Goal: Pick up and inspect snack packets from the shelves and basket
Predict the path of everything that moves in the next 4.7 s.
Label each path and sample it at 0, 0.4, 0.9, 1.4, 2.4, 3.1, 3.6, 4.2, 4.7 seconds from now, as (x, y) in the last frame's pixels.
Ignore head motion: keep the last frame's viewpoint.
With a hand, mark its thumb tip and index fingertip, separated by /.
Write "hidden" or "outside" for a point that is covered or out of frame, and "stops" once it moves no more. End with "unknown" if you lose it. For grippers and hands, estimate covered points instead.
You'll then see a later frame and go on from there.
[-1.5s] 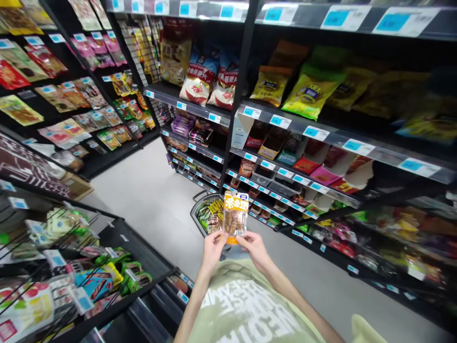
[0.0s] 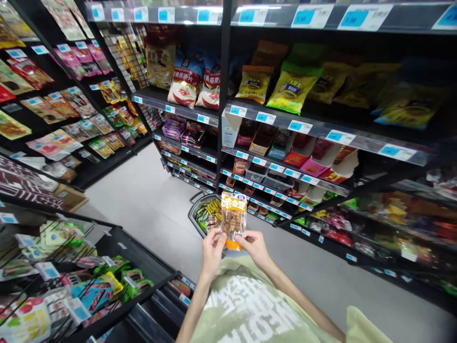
orange and clear snack packet: (233, 220) (235, 222) (238, 220) (239, 223) (238, 221) (241, 224) stops
left hand: (225, 234)/(225, 236) (229, 237)/(226, 244) (232, 236)/(227, 231) (244, 243)/(235, 227) (231, 235)/(226, 228) (235, 237)/(229, 232) (235, 237)/(229, 233) (235, 238)/(229, 233) (233, 235)/(232, 241)
right hand: (235, 236)/(238, 245) (236, 240)/(244, 250) (240, 238)/(248, 250) (241, 244)/(235, 242) (240, 238)/(250, 246) (242, 240)/(246, 253) (242, 240)/(250, 253) (241, 239)/(242, 250) (242, 239)/(247, 252)

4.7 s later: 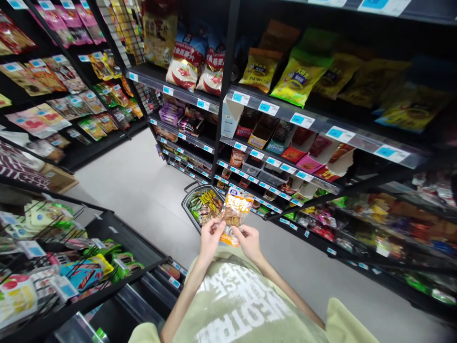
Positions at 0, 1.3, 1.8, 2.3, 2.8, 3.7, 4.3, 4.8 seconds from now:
orange and clear snack packet: (235, 215) (230, 211) (230, 210) (230, 210) (232, 209) (223, 215) (220, 209) (216, 208)
left hand: (225, 223)/(223, 229) (225, 225)/(224, 229) (226, 225)/(225, 227) (223, 223)/(225, 227) (223, 225)/(221, 212) (236, 239)/(223, 211) (227, 231)/(219, 211) (214, 220)/(203, 206)
right hand: (233, 227)/(236, 240) (230, 228)/(235, 238) (232, 225)/(234, 234) (233, 224)/(232, 232) (233, 222)/(235, 231) (228, 238)/(221, 230) (228, 231)/(223, 229) (227, 226)/(225, 227)

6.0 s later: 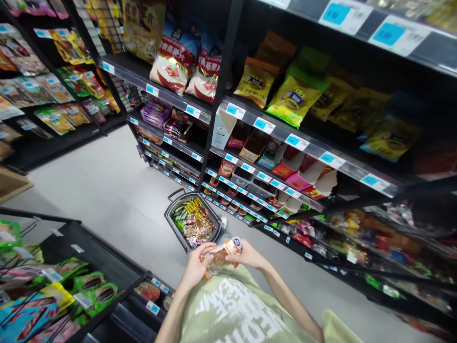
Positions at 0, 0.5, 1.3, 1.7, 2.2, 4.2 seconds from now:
orange and clear snack packet: (222, 255) (242, 214) (260, 212) (266, 212) (263, 212) (234, 173)
left hand: (212, 255)/(215, 246) (224, 209)/(227, 207) (233, 178)/(233, 173) (235, 179)/(234, 175) (237, 171)/(234, 171) (231, 174)/(230, 171)
right hand: (226, 259)/(224, 252) (245, 213)/(243, 211) (265, 211)/(262, 212) (270, 211)/(266, 211) (269, 212)/(265, 211) (238, 174)/(231, 169)

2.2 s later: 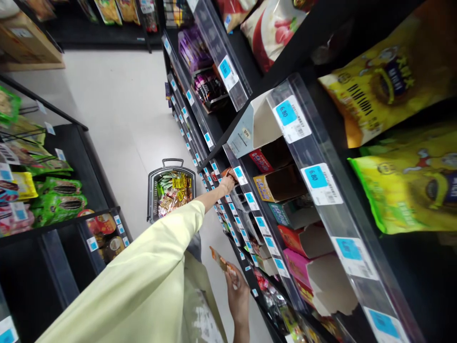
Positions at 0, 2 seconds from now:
orange and clear snack packet: (224, 264) (229, 192)
left hand: (241, 186)/(238, 183) (231, 185)/(233, 179)
right hand: (228, 272)/(228, 262) (232, 198)/(231, 185)

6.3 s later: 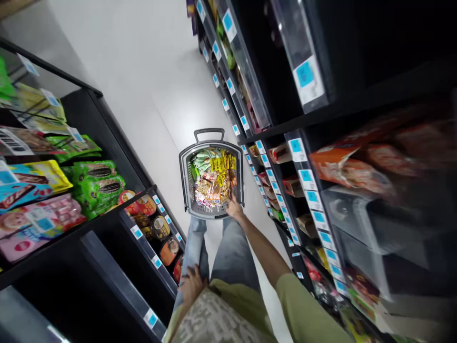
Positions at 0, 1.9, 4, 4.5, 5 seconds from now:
orange and clear snack packet: (230, 191) (148, 318) outside outside hidden
left hand: (209, 277)/(200, 266) (153, 336)/(164, 292) unknown
right hand: (225, 207)/(225, 200) outside/(183, 322) outside outside unknown

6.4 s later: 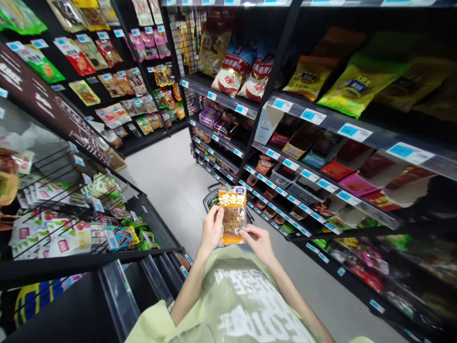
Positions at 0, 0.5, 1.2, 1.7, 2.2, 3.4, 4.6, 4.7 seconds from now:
orange and clear snack packet: (232, 215) (239, 222) (241, 230) (240, 230) (231, 217) (240, 216) (233, 207) (236, 209)
left hand: (222, 209)/(224, 217) (231, 214)/(230, 223) (237, 218)/(234, 228) (236, 217)/(235, 228) (221, 208)/(225, 214) (233, 215)/(232, 223) (223, 210)/(233, 210) (225, 211)/(235, 214)
right hand: (240, 230)/(241, 238) (249, 224)/(248, 234) (251, 223)/(245, 227) (251, 222)/(247, 229) (243, 227)/(247, 242) (249, 222)/(251, 233) (246, 223)/(246, 228) (244, 225)/(246, 237)

